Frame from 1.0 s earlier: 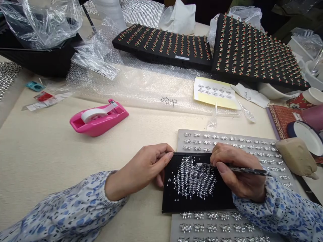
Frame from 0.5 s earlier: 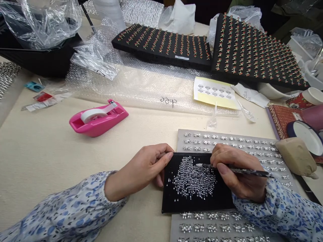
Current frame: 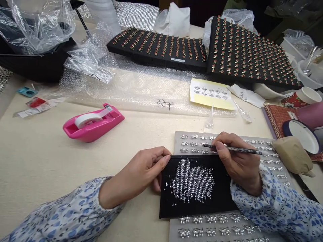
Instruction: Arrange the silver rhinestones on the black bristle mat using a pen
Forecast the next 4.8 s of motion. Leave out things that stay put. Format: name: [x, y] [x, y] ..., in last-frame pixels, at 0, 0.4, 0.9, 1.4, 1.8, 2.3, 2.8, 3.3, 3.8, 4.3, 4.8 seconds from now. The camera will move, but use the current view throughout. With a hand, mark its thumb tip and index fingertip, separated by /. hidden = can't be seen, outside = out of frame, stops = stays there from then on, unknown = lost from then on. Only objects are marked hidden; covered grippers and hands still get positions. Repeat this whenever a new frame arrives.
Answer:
patterned rhinestone picker pen: [232, 149] [230, 148] [231, 148] [233, 172] [242, 168] [233, 148] [234, 148] [235, 149] [226, 170] [242, 155] [231, 140]
right hand: [217, 146]/[213, 147] [214, 146]/[212, 146] [215, 147]/[213, 147] [218, 171]/[213, 175] [222, 164]/[216, 165] [219, 145]/[214, 145] [219, 145]/[215, 146] [220, 146]/[216, 146] [210, 169]/[206, 172] [221, 151]/[216, 149] [215, 138]/[213, 138]

